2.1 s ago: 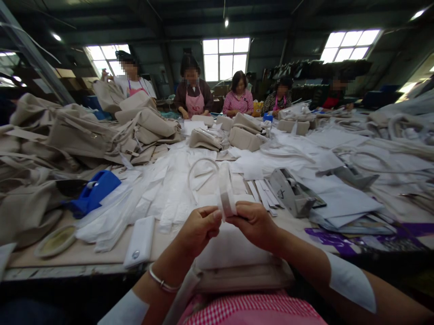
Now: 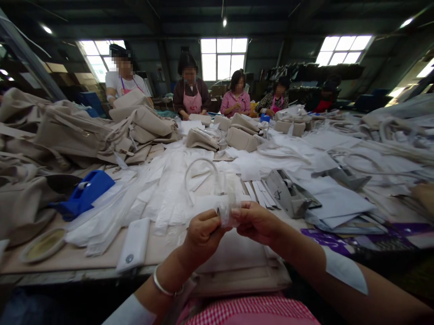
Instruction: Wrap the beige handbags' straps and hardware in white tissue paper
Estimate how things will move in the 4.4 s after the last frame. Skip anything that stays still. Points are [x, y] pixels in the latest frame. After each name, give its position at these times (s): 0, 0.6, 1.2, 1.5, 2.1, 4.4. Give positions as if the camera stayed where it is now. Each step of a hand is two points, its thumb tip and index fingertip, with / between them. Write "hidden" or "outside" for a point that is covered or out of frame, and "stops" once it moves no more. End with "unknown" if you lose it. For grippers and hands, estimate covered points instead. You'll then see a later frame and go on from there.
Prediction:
tissue-wrapped shoulder strap: [229, 204] [227, 205] [223, 204] [226, 210] [226, 196] [237, 216]
left hand: [228, 226]/[231, 230] [227, 218]/[226, 226] [226, 209]/[224, 217] [230, 222]/[224, 230] [231, 196]/[227, 204] [241, 222]/[236, 222]
right hand: [233, 211]/[236, 218] [231, 213]/[238, 222] [227, 220]/[231, 227] [231, 205]/[236, 210] [231, 197]/[235, 205] [238, 242]/[241, 249]

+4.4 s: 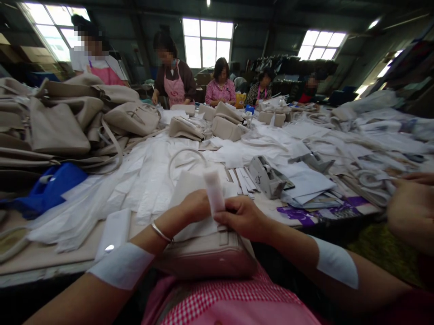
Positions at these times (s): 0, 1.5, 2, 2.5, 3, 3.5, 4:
beige handbag: [207, 242] [188, 225] [188, 230] [185, 229] [189, 224] [192, 223] [186, 221]
tissue-wrapped shoulder strap: [215, 197] [224, 212] [225, 211] [223, 210] [224, 208] [223, 212] [215, 209]
left hand: [221, 204]/[216, 204] [225, 218]/[223, 230] [227, 225]/[224, 228] [228, 225]/[227, 226] [224, 219]/[228, 218] [225, 216]/[226, 223] [218, 213]/[220, 219]
right hand: [215, 220]/[219, 226] [227, 224]/[233, 240] unknown

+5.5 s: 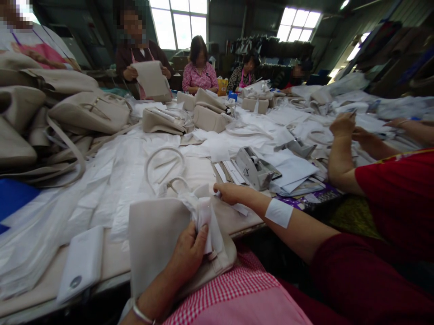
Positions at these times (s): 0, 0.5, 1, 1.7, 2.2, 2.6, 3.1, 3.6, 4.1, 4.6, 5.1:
tissue-wrapped shoulder strap: [203, 222] [204, 221] [204, 221] [204, 221] [197, 224] [194, 225] [195, 225] [196, 227] [195, 228] [195, 226] [202, 223]
brown and white fastening strip: [234, 203] [226, 201] [222, 186] [220, 193] [224, 185] [216, 212] [215, 208] [216, 216] [215, 211] stops
left hand: [207, 226]/[209, 226] [207, 225]/[209, 225] [206, 226]/[208, 229] [207, 226]/[209, 225] [201, 228]/[206, 233] [198, 229]/[204, 232] [199, 230]/[203, 233] [199, 231]/[203, 237] [197, 233]/[203, 233] [199, 231]/[202, 236] [205, 229]/[206, 230]
right hand: [223, 198]/[216, 193] [228, 190]/[223, 187] [226, 178]/[224, 168] [217, 202]/[223, 196] [229, 190]/[226, 193] [231, 207]/[233, 213] [228, 204]/[233, 211] [229, 213]/[229, 217] [229, 208]/[227, 211] [227, 206]/[225, 210] [214, 213]/[214, 217]

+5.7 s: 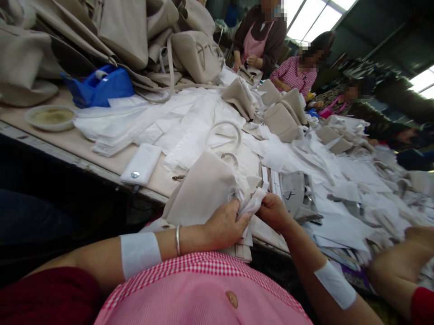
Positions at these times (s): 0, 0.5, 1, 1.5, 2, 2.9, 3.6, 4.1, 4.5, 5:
tissue-wrapped shoulder strap: [251, 205] [252, 206] [253, 205] [254, 206] [255, 202] [251, 218] [251, 218] [249, 219] [250, 217] [253, 211]
brown and white fastening strip: hidden hidden hidden hidden hidden [239, 195] [239, 196] [240, 200] [242, 203] [247, 207]
left hand: [251, 214]/[247, 217] [252, 213]/[246, 213] [252, 216]/[248, 213] [251, 215]/[248, 218] [250, 216]/[250, 215] [238, 199]/[240, 191] [247, 208]/[243, 196] [255, 215]/[246, 202] [257, 211]/[253, 209] [257, 212]/[251, 210]
right hand: [250, 207]/[247, 209] [245, 204]/[245, 206] [245, 205]/[247, 210] [244, 209]/[240, 204] [238, 201]/[239, 197] [247, 193]/[247, 191] [247, 191]/[246, 188] [246, 190]/[248, 189] [249, 189]/[248, 191] [259, 200]/[257, 204]

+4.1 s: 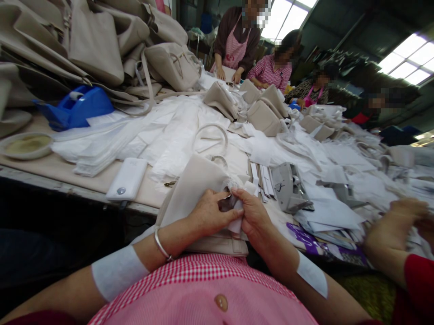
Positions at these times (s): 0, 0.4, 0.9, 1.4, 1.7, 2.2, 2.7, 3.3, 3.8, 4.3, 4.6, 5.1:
tissue-wrapped shoulder strap: [237, 218] [238, 215] [239, 209] [237, 209] [236, 207] [234, 207] [234, 209] [236, 213] [232, 220] [237, 209] stops
brown and white fastening strip: [227, 200] [229, 202] [233, 205] [238, 209] [242, 211] [241, 209] [245, 205] [232, 201] [226, 207] [227, 203] [230, 203] [230, 198]
left hand: [242, 212]/[234, 201] [243, 208]/[240, 207] [243, 209]/[238, 208] [243, 208]/[237, 208] [239, 206]/[231, 208] [235, 208]/[234, 209] [241, 210]/[234, 226] [243, 209]/[239, 217] [242, 213]/[238, 212] [241, 205]/[239, 213] [244, 206]/[240, 219] [241, 204]/[237, 219]
right hand: [231, 189]/[233, 188] [233, 188]/[233, 190] [242, 198]/[242, 201] [240, 199]/[240, 204] [236, 204]/[240, 208] [232, 215]/[235, 215] [253, 210]/[246, 202] [247, 204]/[240, 209] [230, 200]/[229, 207] [248, 187]/[243, 181] [239, 202]/[240, 194] [242, 189]/[244, 193]

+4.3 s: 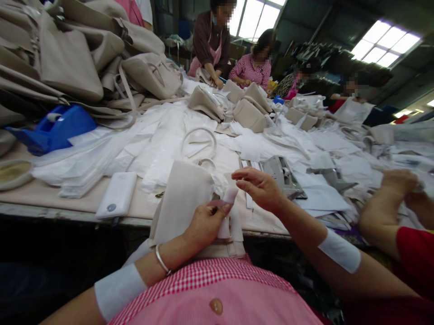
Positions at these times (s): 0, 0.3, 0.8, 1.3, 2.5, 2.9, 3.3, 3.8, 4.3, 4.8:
tissue-wrapped shoulder strap: [227, 209] [228, 209] [229, 211] [230, 209] [229, 208] [228, 209] [229, 209] [227, 210] [226, 218] [226, 220]
right hand: [234, 186]/[230, 181] [229, 203]/[229, 194] [230, 189]/[233, 193] [228, 188]/[231, 191] [234, 196]/[234, 205] [227, 202]/[233, 210] [233, 197]/[236, 207] [229, 191]/[230, 188] [215, 207]/[214, 208] [215, 205]/[221, 206]

